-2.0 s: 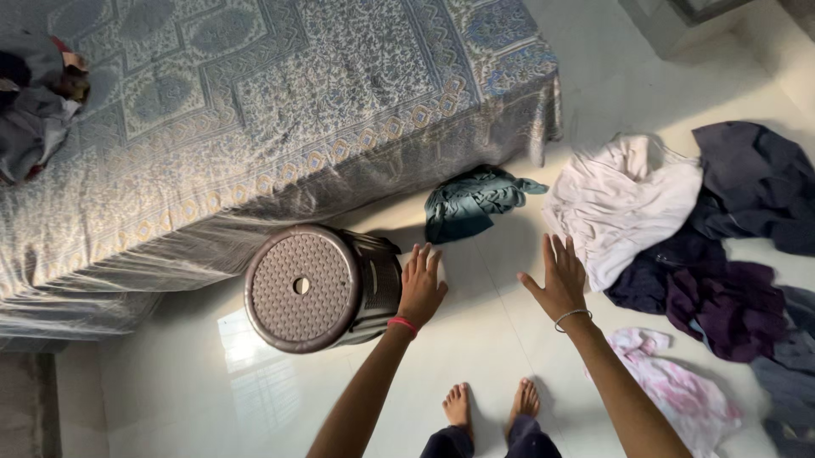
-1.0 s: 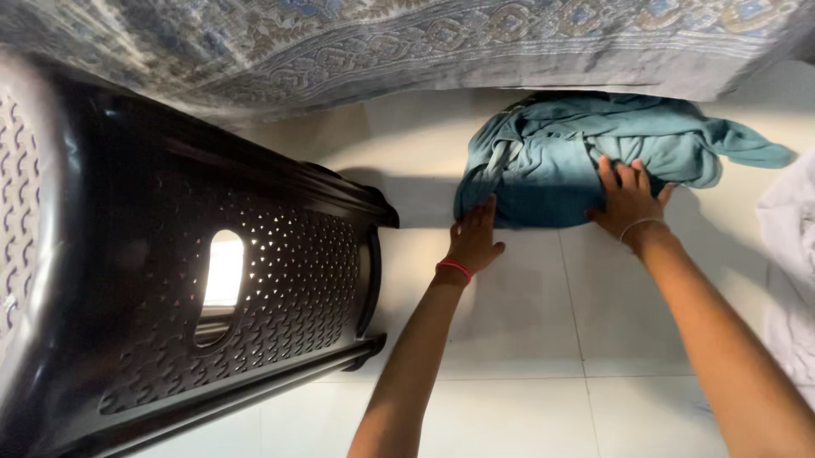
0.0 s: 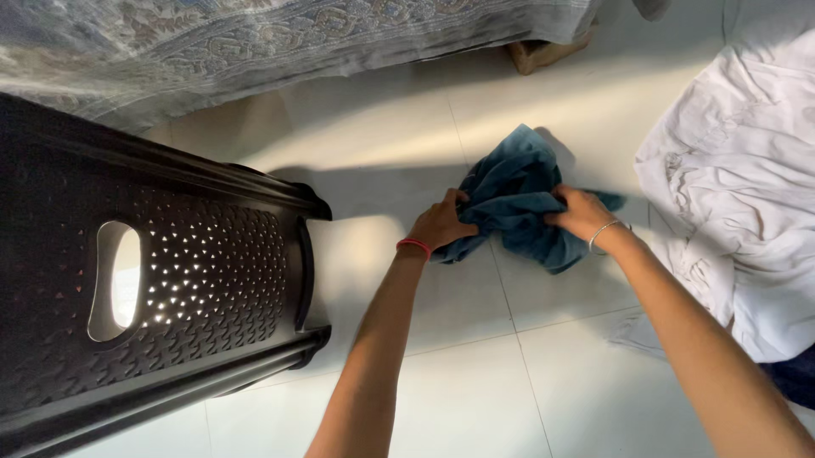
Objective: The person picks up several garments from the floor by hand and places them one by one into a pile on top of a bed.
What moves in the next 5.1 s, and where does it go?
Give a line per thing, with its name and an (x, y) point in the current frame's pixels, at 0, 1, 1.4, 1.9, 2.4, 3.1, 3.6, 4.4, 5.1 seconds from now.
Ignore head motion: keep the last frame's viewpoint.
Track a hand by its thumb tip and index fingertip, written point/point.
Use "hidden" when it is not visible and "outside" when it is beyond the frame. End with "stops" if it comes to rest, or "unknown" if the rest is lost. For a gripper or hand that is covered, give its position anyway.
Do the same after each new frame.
teal garment: (516, 201) (539, 187) outside hidden hidden hidden hidden outside outside
left hand: (478, 232)/(465, 198) (497, 208)/(494, 185) (577, 218)/(530, 171) unknown
right hand: (545, 220)/(550, 194) (566, 195)/(555, 192) (678, 163)/(638, 131) unknown

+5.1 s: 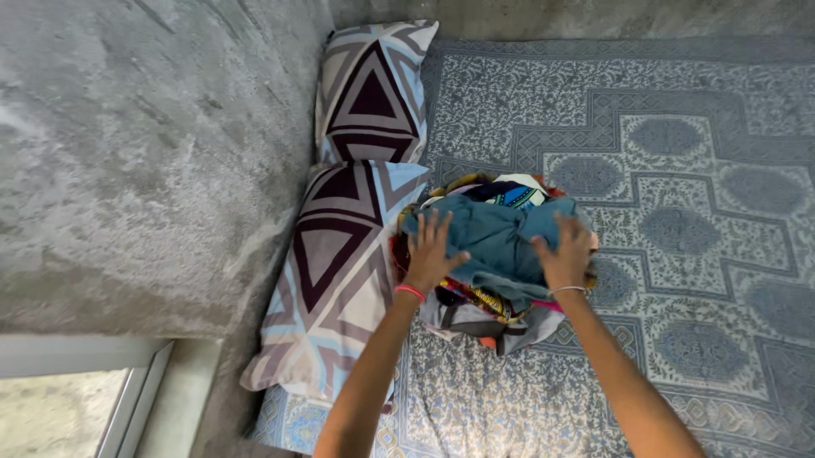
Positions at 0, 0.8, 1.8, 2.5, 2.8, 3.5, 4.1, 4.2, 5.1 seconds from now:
left hand: (467, 255)/(446, 212) (477, 298)/(480, 238) (627, 358)/(664, 321) outside outside outside outside outside outside
right hand: (529, 239)/(560, 212) (488, 293)/(511, 234) (624, 358)/(670, 321) outside outside outside outside outside outside

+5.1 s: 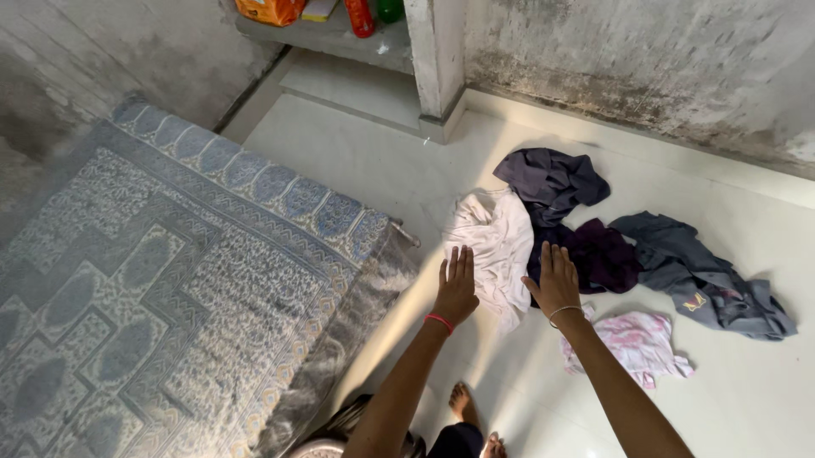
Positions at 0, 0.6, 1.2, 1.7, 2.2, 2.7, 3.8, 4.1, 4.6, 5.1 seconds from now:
white garment: (494, 248) (494, 248) (494, 248) (467, 224) (485, 197) (534, 215) (540, 227) (498, 246) (357, 300) (268, 385)
left hand: (465, 295)/(468, 252) (456, 273)/(448, 242) (452, 285)/(435, 267) (480, 258)/(483, 254) (492, 245)/(463, 217) (518, 222)/(529, 205) (520, 209)/(525, 208) (474, 229)/(468, 218) (353, 308)/(365, 289) (283, 374)/(285, 374)
right hand: (524, 281)/(549, 245) (507, 265)/(521, 245) (484, 281)/(487, 272) (496, 254)/(498, 262) (513, 222)/(508, 218) (544, 215)/(532, 213) (516, 254)/(557, 210) (487, 237)/(500, 228) (398, 260)/(387, 284) (311, 337)/(299, 348)

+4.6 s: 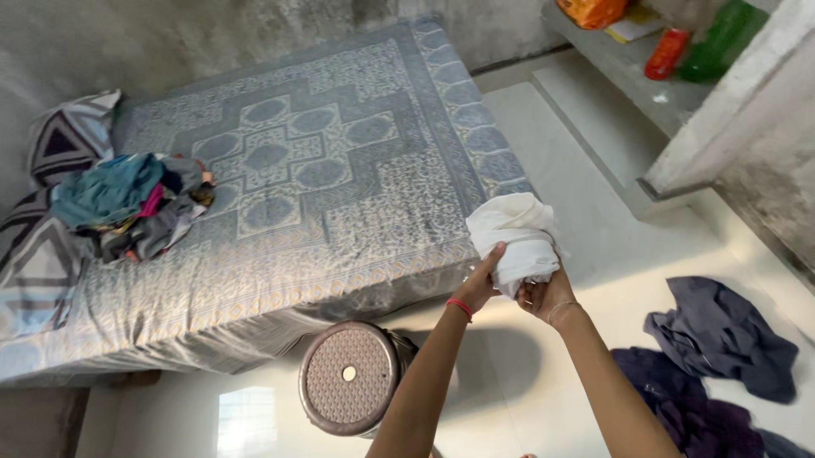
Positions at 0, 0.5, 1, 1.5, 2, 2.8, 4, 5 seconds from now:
white garment: (516, 239) (405, 247) (308, 264) (230, 280) (105, 334) (35, 301) (63, 180) (85, 173)
left hand: (498, 247)/(507, 246) (395, 257)/(388, 263) (289, 272)/(304, 269) (221, 296)/(228, 294) (86, 348)/(112, 346) (24, 314)/(23, 312) (69, 190)/(67, 192) (133, 212)/(125, 190)
right hand: (555, 246)/(525, 261) (437, 247)/(417, 250) (343, 244)/(327, 263) (260, 256)/(246, 271) (141, 300)/(154, 316) (100, 265)/(104, 274) (107, 171)/(116, 155) (136, 205)/(141, 189)

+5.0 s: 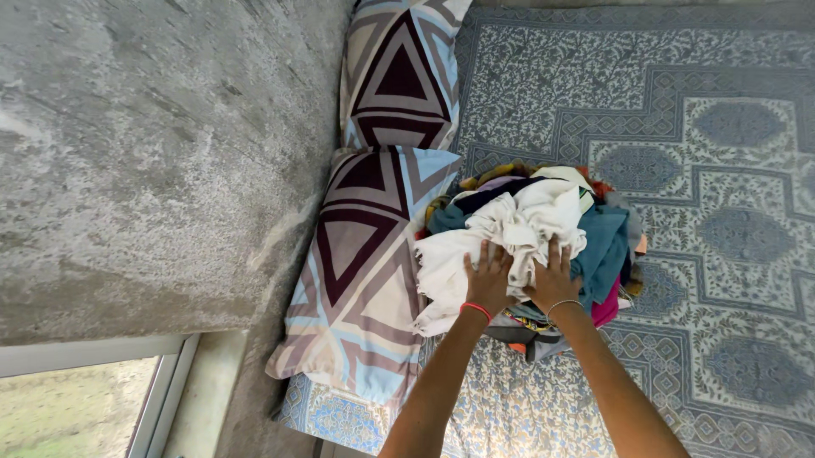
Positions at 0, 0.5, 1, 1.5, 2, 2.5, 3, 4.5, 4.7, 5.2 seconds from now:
left hand: (517, 301)/(509, 253) (506, 280)/(502, 246) (523, 294)/(502, 238) (610, 324)/(639, 277) outside outside outside unknown
right hand: (525, 291)/(531, 258) (522, 285)/(525, 253) (532, 288)/(540, 251) (601, 314)/(646, 272) outside outside outside unknown

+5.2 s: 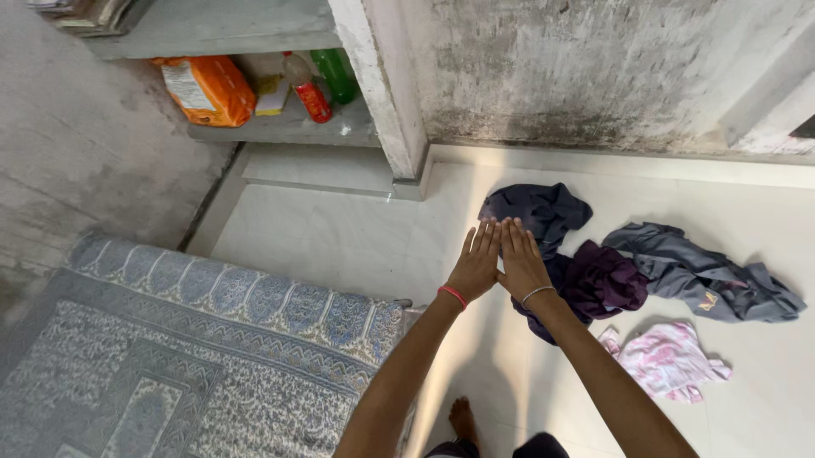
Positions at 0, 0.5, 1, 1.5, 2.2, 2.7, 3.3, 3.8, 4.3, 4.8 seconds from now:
dark slate-grey garment: (537, 212) (537, 212) (537, 212) (537, 212) (528, 217) (529, 196) (531, 159) (512, 158) (444, 158) (368, 195)
left hand: (499, 263)/(499, 225) (490, 195)/(487, 143) (501, 174)/(496, 133) (487, 200)/(488, 167) (502, 210)/(495, 199) (503, 178)/(501, 176) (511, 135)/(506, 132) (495, 137)/(485, 135) (433, 151)/(420, 145) (370, 202)/(351, 202)
right hand: (497, 271)/(506, 222) (538, 192)/(567, 157) (556, 186)/(577, 150) (537, 204)/(554, 176) (517, 215)/(530, 210) (529, 192)/(534, 193) (542, 158)/(547, 160) (533, 155)/(535, 158) (468, 152)/(467, 156) (392, 182)/(388, 182)

